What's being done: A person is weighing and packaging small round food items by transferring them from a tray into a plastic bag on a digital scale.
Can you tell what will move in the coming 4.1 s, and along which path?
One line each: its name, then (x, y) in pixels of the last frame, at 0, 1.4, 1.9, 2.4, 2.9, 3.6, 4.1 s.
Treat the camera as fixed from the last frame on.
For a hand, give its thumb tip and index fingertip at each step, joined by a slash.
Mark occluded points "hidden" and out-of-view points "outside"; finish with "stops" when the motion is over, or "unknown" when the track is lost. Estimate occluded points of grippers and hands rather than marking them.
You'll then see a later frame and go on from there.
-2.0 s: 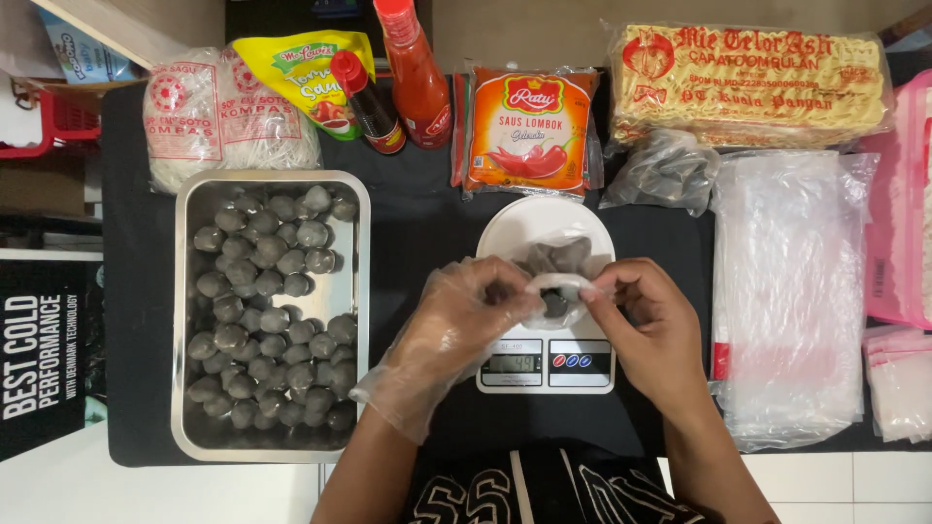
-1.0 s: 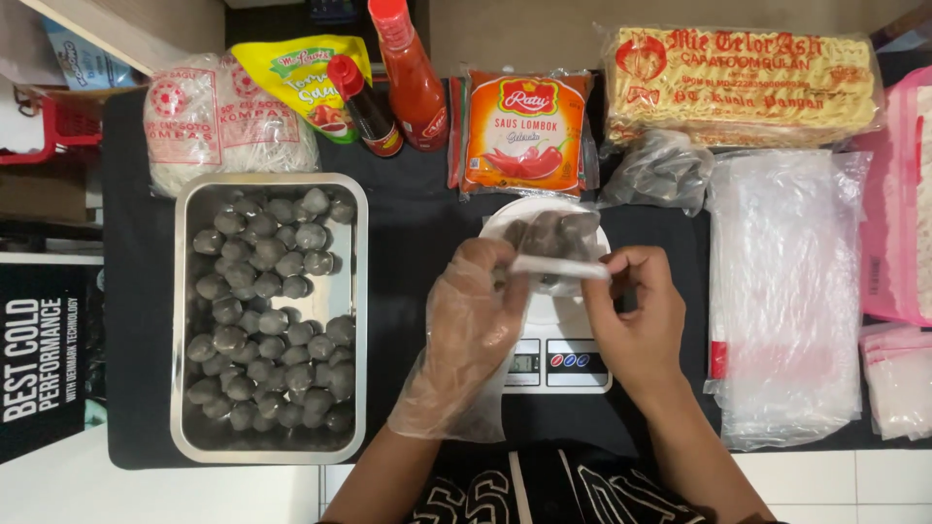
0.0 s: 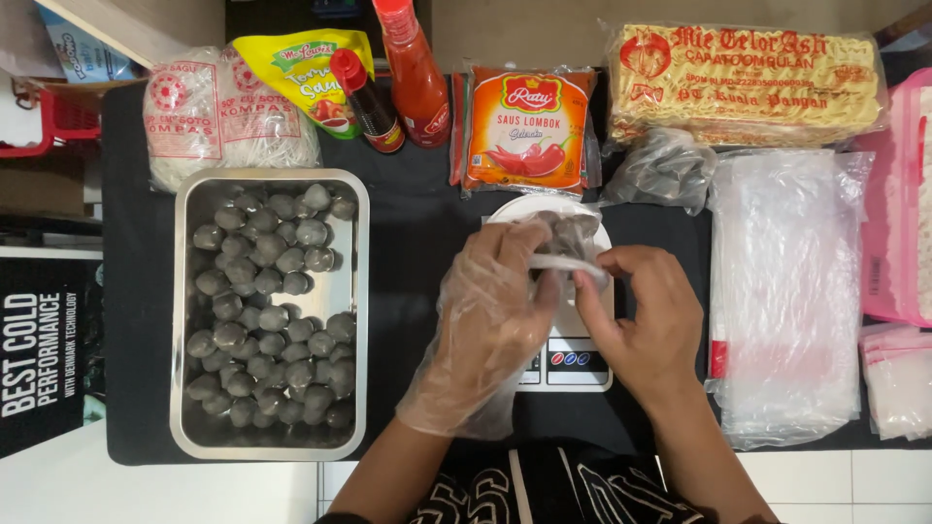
dark gray food ball: (341, 326) (341, 326) (341, 326) (331, 322) (552, 279) hidden hidden
left hand: (554, 262)/(550, 238) (298, 317)/(280, 322) (339, 342)/(351, 309) (338, 328)/(333, 304) (571, 298)/(544, 264) (555, 257)/(542, 230) (524, 282)/(500, 229)
right hand: (580, 272)/(600, 263) (677, 288)/(676, 284) (610, 289)/(614, 272) (589, 255)/(590, 245) (583, 256)/(585, 248) (587, 258)/(584, 245) (608, 276)/(624, 245)

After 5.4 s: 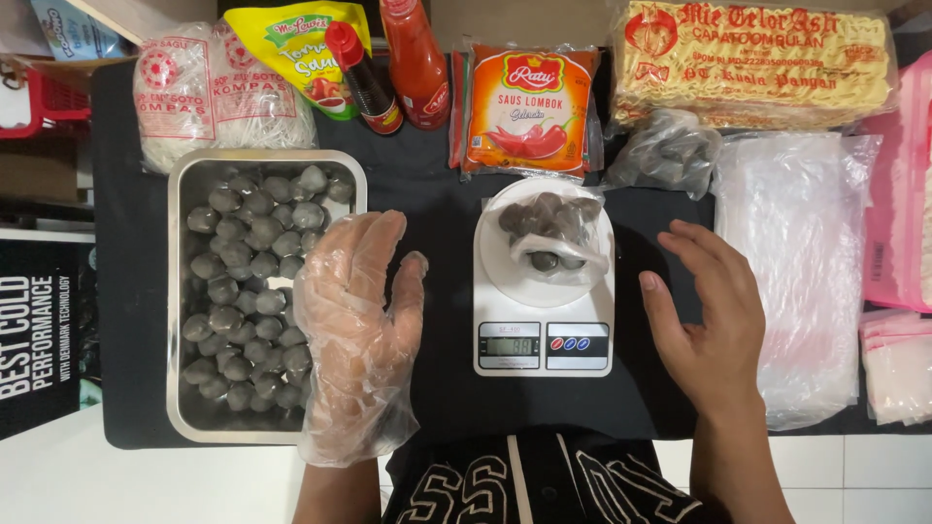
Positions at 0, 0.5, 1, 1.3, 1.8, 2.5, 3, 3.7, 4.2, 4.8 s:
dark gray food ball: hidden hidden hidden (281, 320) (566, 265) (574, 262) hidden hidden hidden hidden
left hand: (407, 255)/(397, 223) (323, 305)/(302, 301) (320, 311)/(302, 298) (312, 293)/(298, 285) (557, 282)/(547, 266) (525, 268)/(524, 242) (516, 275)/(511, 236) (468, 268)/(452, 232) (477, 272)/(475, 244) (531, 274)/(533, 242)
right hand: (653, 273)/(666, 240) (639, 278)/(644, 249) (616, 291)/(617, 264) (609, 290)/(613, 269) (583, 286)/(576, 310) (594, 278)/(587, 315) (600, 285)/(593, 290) (648, 274)/(630, 270) (636, 278)/(629, 269) (595, 291)/(598, 256)

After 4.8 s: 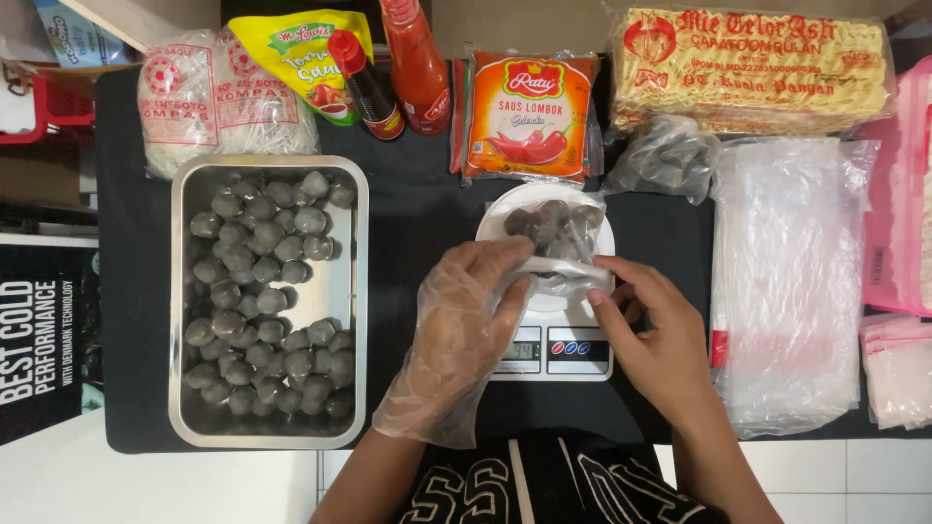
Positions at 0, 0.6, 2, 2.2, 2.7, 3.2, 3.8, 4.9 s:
clear plastic bag of dark balls: (558, 243) (557, 243) (567, 293) (567, 287) (565, 273) (562, 266) (572, 291) (571, 269)
left hand: (532, 278)/(533, 246) (528, 275)/(534, 251) (540, 301)/(532, 282) (519, 296)/(529, 275) (515, 277)/(525, 253) (524, 276)/(514, 257) (540, 325)/(527, 321) (546, 283)/(525, 298)
right hand: (596, 295)/(598, 259) (593, 286)/(595, 262) (600, 308)/(605, 290) (613, 300)/(626, 291) (624, 284)/(622, 278) (609, 294)/(623, 288) (604, 300)/(630, 307) (606, 309)/(609, 299)

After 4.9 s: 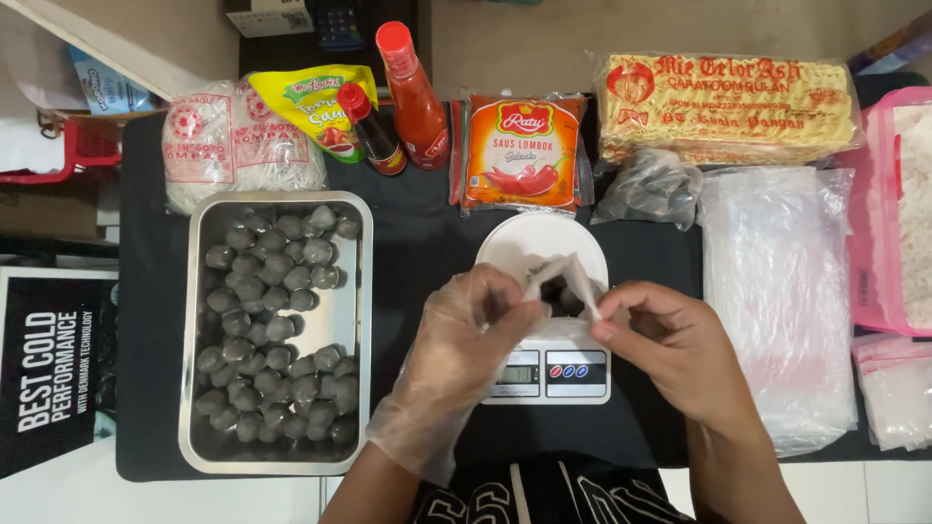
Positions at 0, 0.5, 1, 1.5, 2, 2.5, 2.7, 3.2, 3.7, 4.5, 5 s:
clear plastic bag of dark balls: (561, 293) (553, 300) (568, 280) (563, 278) (564, 262) (540, 263) (534, 274) (532, 281) (533, 286) (532, 289) (535, 294)
left hand: (540, 307)/(520, 321) (504, 302)/(514, 295) (518, 311)/(524, 273) (510, 288)/(534, 268) (520, 284)/(524, 252) (514, 301)/(522, 284) (483, 338)/(511, 311) (517, 365)/(514, 353) (498, 337)/(492, 352) (487, 357)/(478, 367) (485, 364)/(507, 303)
right hand: (598, 330)/(601, 321) (611, 311)/(602, 277) (635, 292)/(625, 270) (632, 284)/(624, 270) (627, 263)/(641, 257) (613, 294)/(633, 286) (604, 329)/(610, 325) (583, 327)/(598, 339) (589, 340)/(602, 364) (576, 358)/(591, 349) (612, 329)/(597, 334)

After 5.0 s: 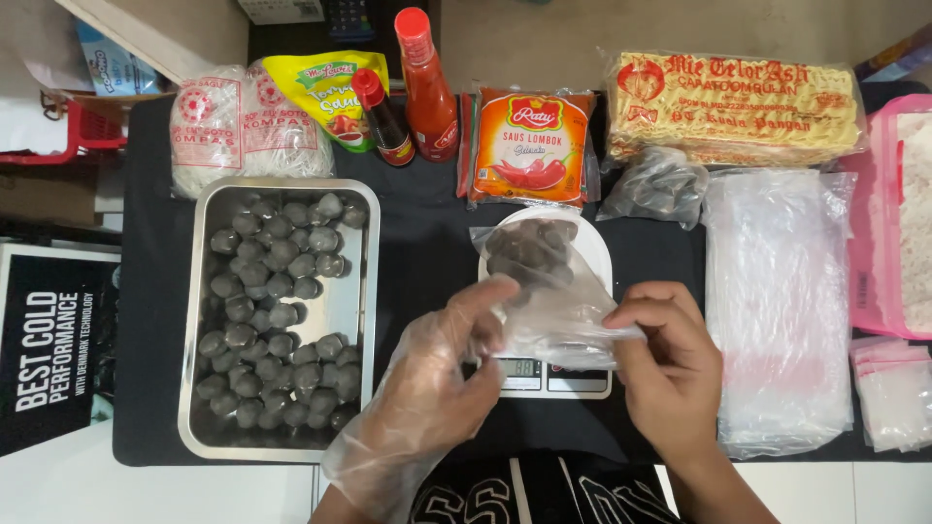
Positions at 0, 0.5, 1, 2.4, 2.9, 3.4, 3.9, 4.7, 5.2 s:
clear plastic bag of dark balls: (545, 285) (552, 286) (547, 284) (609, 360) (603, 265) (587, 246) (566, 258) (551, 290) (550, 299)
left hand: (494, 354)/(518, 292) (510, 317)/(525, 305) (512, 309)/(525, 299) (560, 377)/(584, 313) (532, 253)/(531, 212) (536, 222)/(549, 208) (532, 335)/(521, 340) (506, 394)/(499, 412) (507, 406)/(501, 416)
right hand: (620, 323)/(605, 327) (622, 376)/(620, 337) (570, 366)/(549, 359) (672, 370)/(715, 391) (679, 252)/(713, 272) (654, 219)/(689, 229) (634, 329)/(652, 331) (582, 401)/(613, 429) (610, 422)/(618, 433)

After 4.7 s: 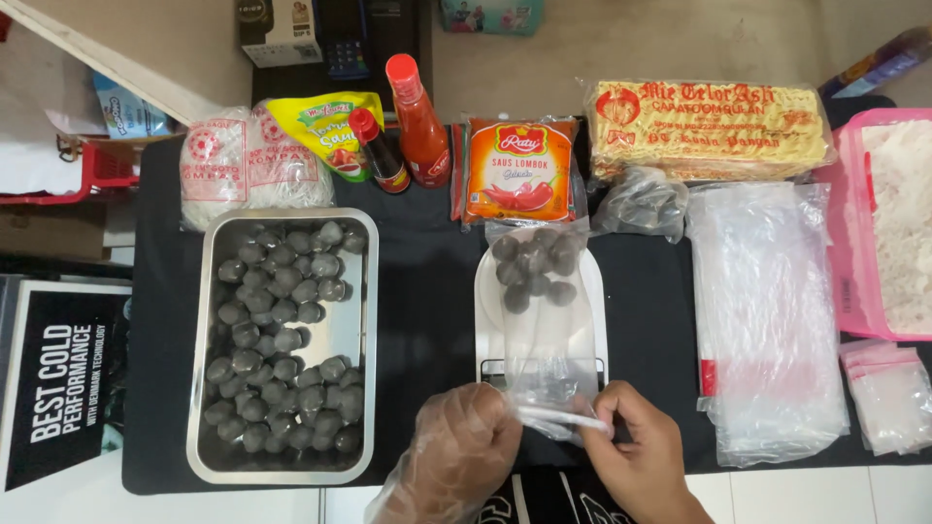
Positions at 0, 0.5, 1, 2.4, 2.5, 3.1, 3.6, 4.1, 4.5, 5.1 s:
clear plastic bag of dark balls: (542, 304) (542, 314) (541, 311) (541, 319) stops
left hand: (503, 407)/(496, 424) (505, 418)/(499, 428) (512, 399)/(482, 430) (515, 376)/(518, 366) (524, 377)/(525, 368) (523, 372)/(521, 370) (531, 480)/(533, 430) (538, 430)/(496, 463) (517, 439)/(490, 456) (514, 437)/(480, 466)
right hand: (578, 411)/(608, 437) (606, 431)/(614, 442) (605, 428)/(616, 439) (614, 445)/(584, 436) (633, 457)/(604, 444) (523, 501)/(548, 507) (590, 438)/(600, 444) (586, 430)/(600, 427) (600, 430)/(617, 468) (609, 434)/(614, 423)

